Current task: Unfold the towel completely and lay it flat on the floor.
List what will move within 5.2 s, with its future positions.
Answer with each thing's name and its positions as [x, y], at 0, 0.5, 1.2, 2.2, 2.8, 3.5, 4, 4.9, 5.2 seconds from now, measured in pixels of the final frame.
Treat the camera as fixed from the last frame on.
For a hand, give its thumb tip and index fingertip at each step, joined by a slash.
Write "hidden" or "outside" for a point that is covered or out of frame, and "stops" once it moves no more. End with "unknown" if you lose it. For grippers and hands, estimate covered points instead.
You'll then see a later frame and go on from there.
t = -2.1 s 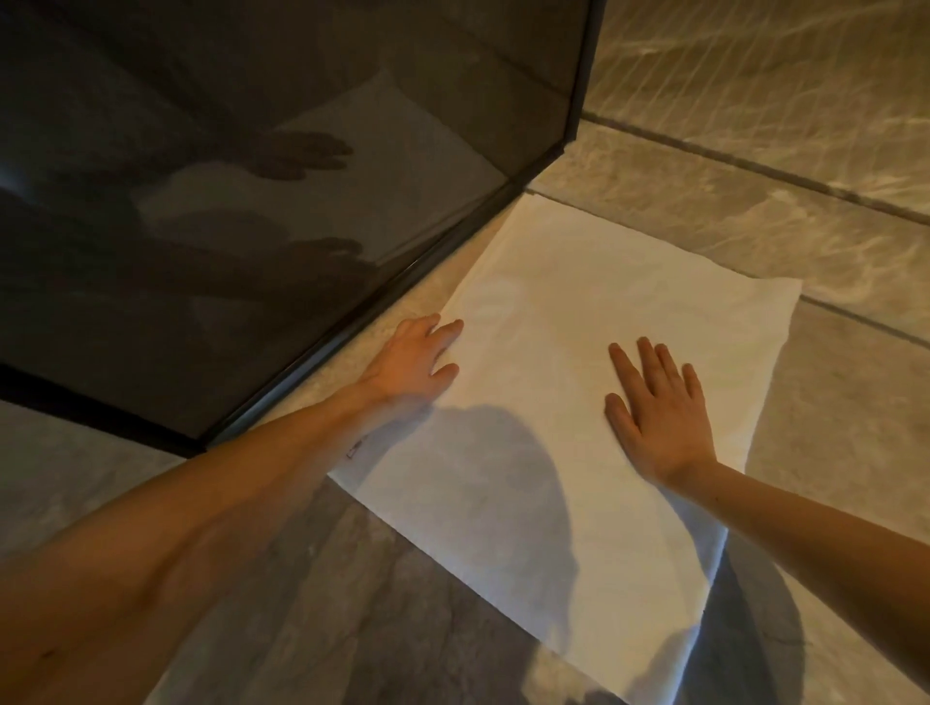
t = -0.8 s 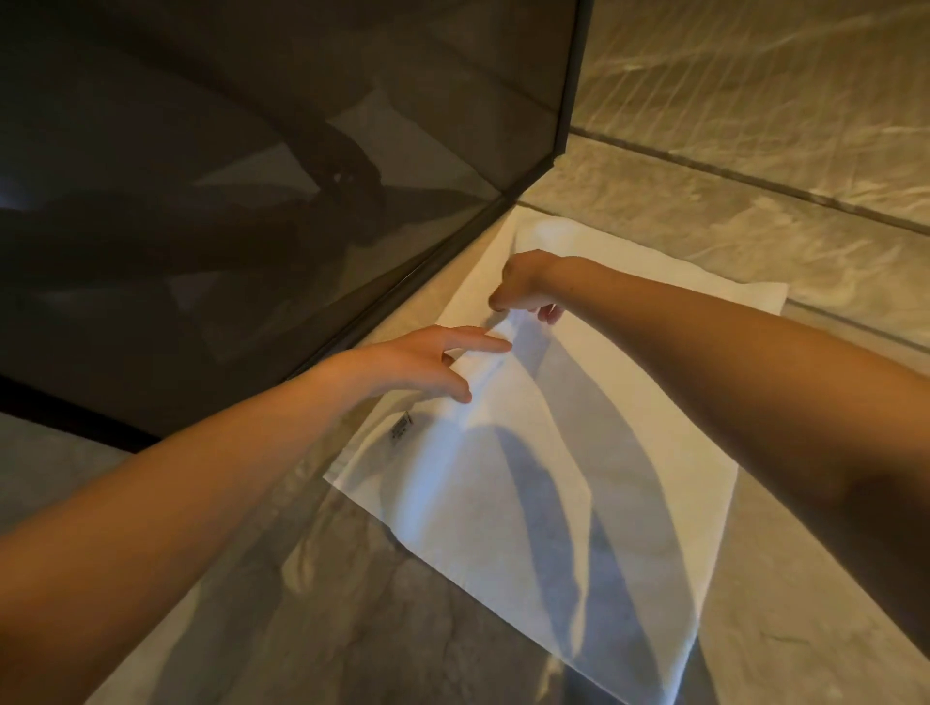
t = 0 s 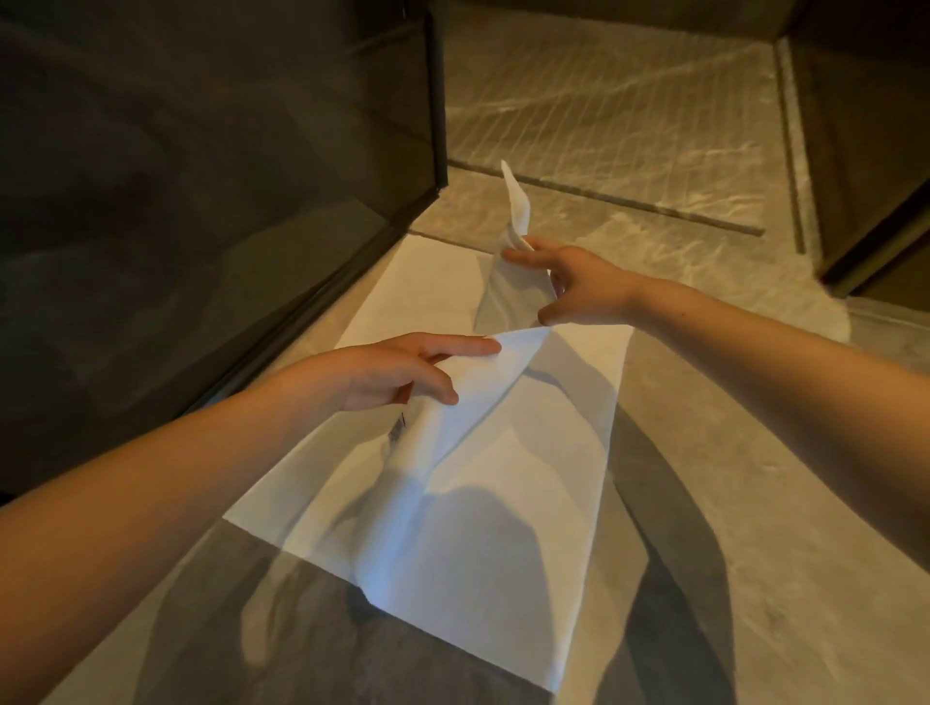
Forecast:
white towel: [458, 429] [515, 459] [566, 472] [601, 452] [610, 453] [605, 453] [594, 448] [601, 447] [602, 451]
left hand: [451, 401]/[496, 358] [601, 456]/[664, 400] [742, 513]/[814, 466] [807, 583]/[857, 544] [790, 491]/[802, 447] [753, 490]/[751, 442] stops
right hand: [542, 319]/[505, 251] [717, 337]/[689, 251] [879, 398]/[847, 303] outside/[929, 416] [876, 453]/[889, 406] [792, 467]/[796, 426] outside [892, 446]/[848, 406] [837, 476]/[812, 459]

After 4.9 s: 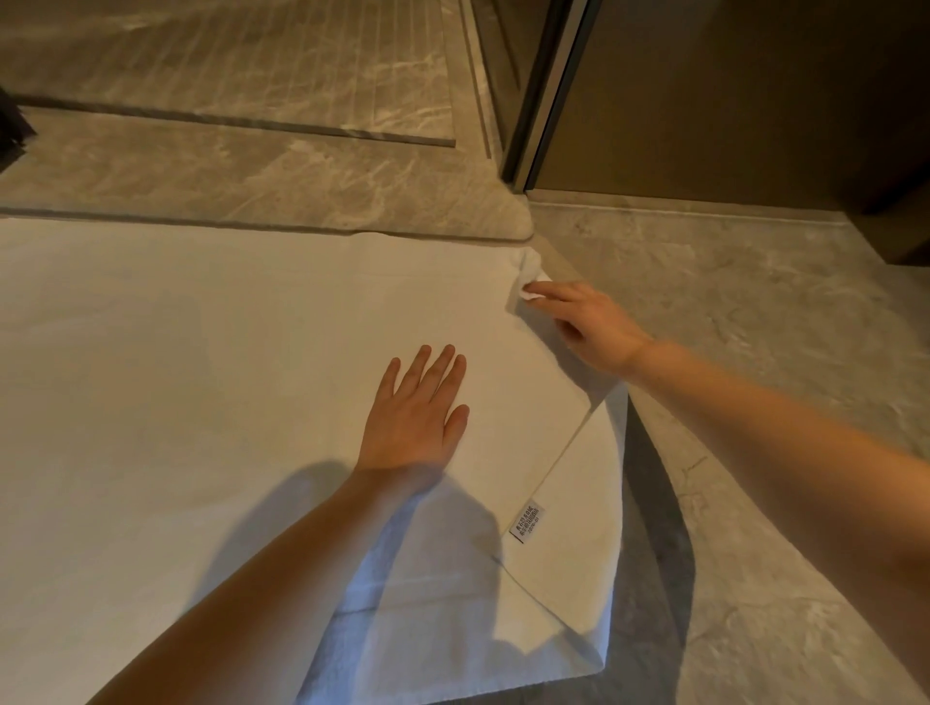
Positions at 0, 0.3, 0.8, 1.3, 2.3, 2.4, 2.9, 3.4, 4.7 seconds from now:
white towel: [312, 414] [310, 418] [310, 424] [304, 425] [306, 426] [304, 425] [308, 412] [332, 416] [336, 418]
left hand: [458, 404]/[456, 359] [459, 405]/[456, 358] [460, 404]/[457, 356] [458, 404]/[457, 355] [459, 403]/[456, 355] [459, 403]/[456, 356] [458, 404]/[454, 357] [465, 409]/[463, 361] [558, 516]/[564, 458]
right hand: [564, 319]/[526, 293] [526, 361]/[510, 351] [491, 291]/[511, 306] [562, 221]/[548, 222] [524, 316]/[528, 277] [506, 349]/[508, 310] [509, 429]/[511, 381] [551, 497]/[568, 500] [587, 478]/[584, 433]

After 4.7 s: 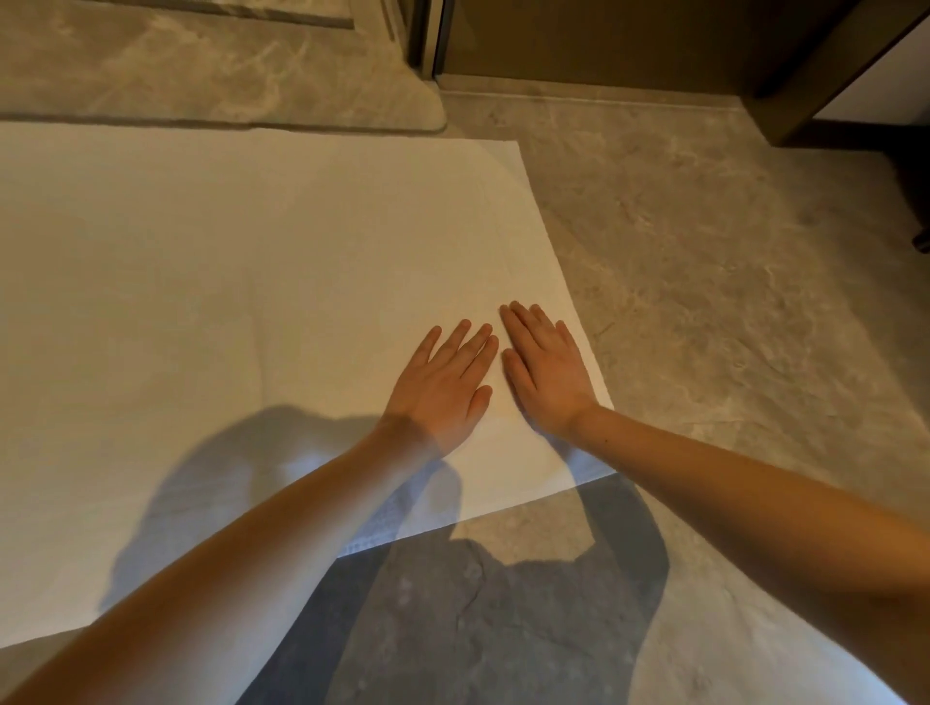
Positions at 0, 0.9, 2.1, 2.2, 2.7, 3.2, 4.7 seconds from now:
white towel: [262, 320] [176, 328] [213, 337] [217, 336] [209, 333] [212, 325] [198, 331]
left hand: [486, 382]/[489, 334] outside outside outside outside outside outside
right hand: [510, 348]/[506, 310] [118, 158]/[96, 106] [151, 189]/[165, 145] [150, 187]/[164, 143] [141, 187]/[166, 146] outside outside/[8, 308]

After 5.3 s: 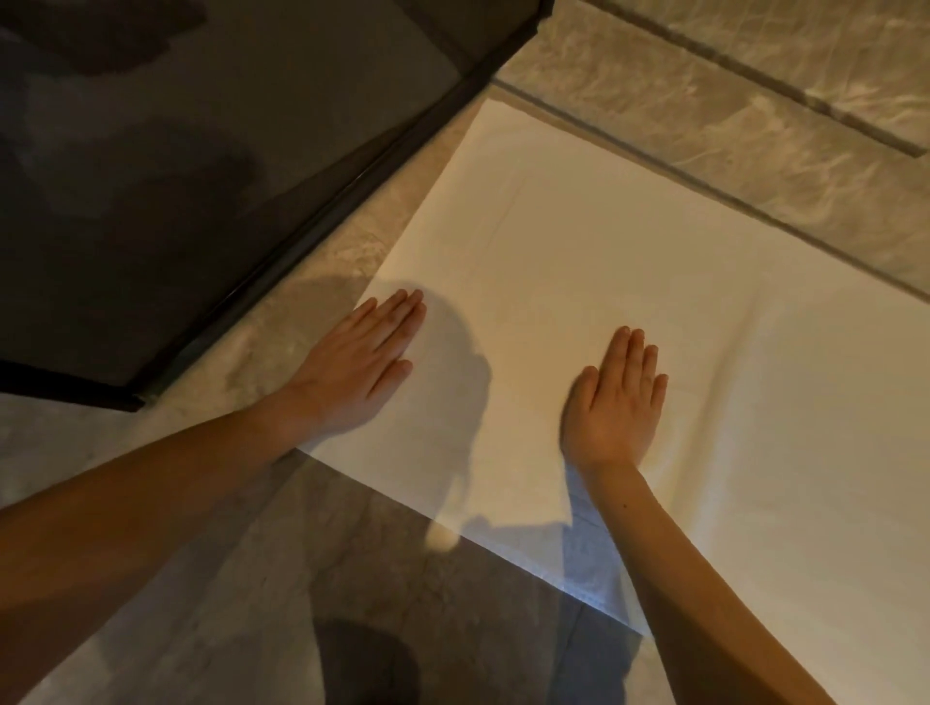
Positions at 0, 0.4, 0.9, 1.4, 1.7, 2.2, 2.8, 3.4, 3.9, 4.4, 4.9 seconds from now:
white towel: [676, 400] [665, 391] [664, 397] [625, 372] [621, 368] [622, 365] [628, 373] [641, 386] stops
left hand: [409, 357]/[417, 302] [407, 360]/[418, 305] [404, 356]/[412, 302] [592, 429]/[601, 381] [588, 432]/[599, 380] [592, 432]/[602, 377] [585, 487]/[602, 427] [639, 439]/[654, 386] [650, 374]/[663, 329] [701, 335]/[711, 292] [691, 331]/[704, 283]
right hand: [600, 372]/[634, 336] [415, 369]/[449, 326] [581, 473]/[621, 430] [610, 432]/[645, 394] [709, 496]/[745, 461] [702, 490]/[742, 459] [677, 529]/[711, 486] [730, 464]/[768, 430] [720, 419]/[744, 379] [827, 461]/[858, 429] [685, 281]/[703, 247]

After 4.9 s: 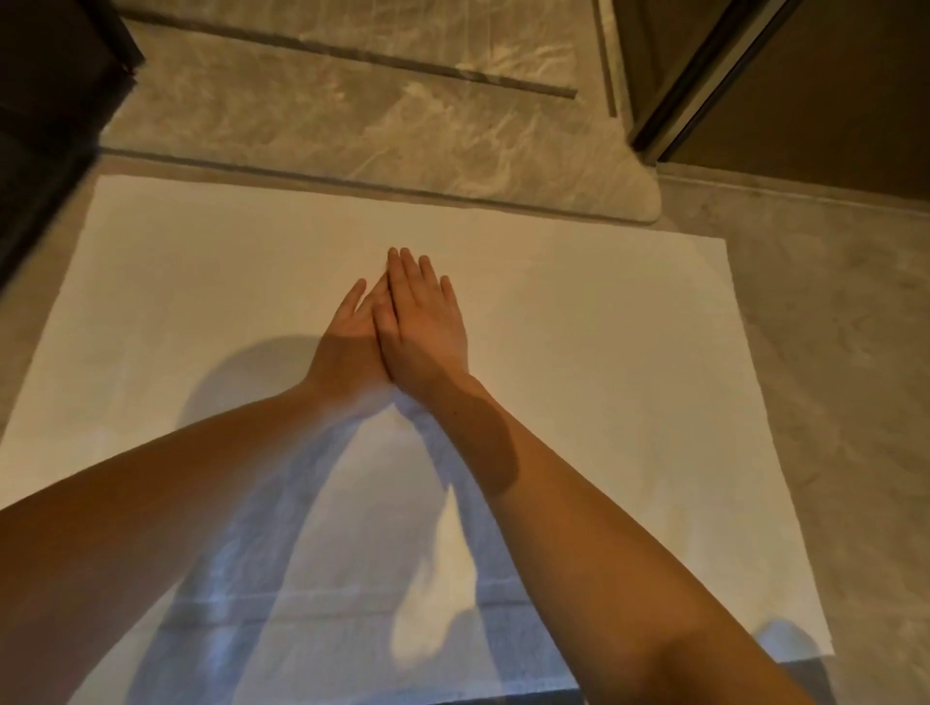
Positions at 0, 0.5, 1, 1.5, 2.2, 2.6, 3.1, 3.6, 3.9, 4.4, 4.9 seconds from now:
left hand: [419, 342]/[418, 287] [413, 327]/[411, 280] [492, 270]/[495, 224] [484, 271]/[487, 226] [487, 272]/[487, 227] [481, 273]/[490, 225] [484, 270]/[486, 225] [484, 269]/[486, 223] [478, 272]/[486, 225] [485, 270]/[487, 226] [577, 372]/[579, 323]
right hand: [388, 297]/[396, 253] [526, 297]/[535, 257] [524, 298]/[537, 256] [557, 292]/[573, 255] [554, 295]/[572, 256] [472, 264]/[477, 221] [658, 269]/[670, 237] [671, 269]/[685, 237] [479, 309]/[491, 266] [655, 351]/[670, 313] [656, 349]/[677, 312]

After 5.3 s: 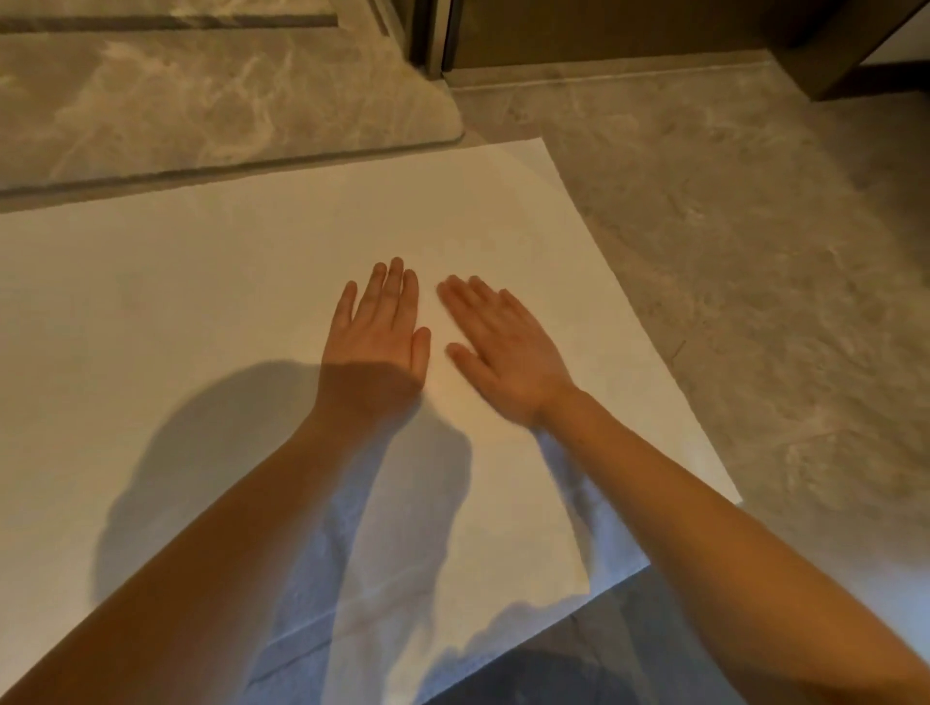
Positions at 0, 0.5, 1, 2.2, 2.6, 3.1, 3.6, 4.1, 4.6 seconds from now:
left hand: [415, 327]/[406, 277] [423, 330]/[405, 274] [485, 479]/[477, 417] [402, 441]/[410, 389] [209, 500]/[190, 429] [297, 564]/[278, 490] [240, 384]/[229, 325] [216, 405]/[191, 341] [241, 482]/[209, 412]
right hand: [457, 338]/[452, 283] [577, 329]/[580, 282] [487, 390]/[489, 338] [411, 411]/[426, 354] [396, 434]/[395, 372] [315, 519]/[314, 447] [272, 365]/[278, 308] [341, 358]/[352, 299] [323, 474]/[322, 403]

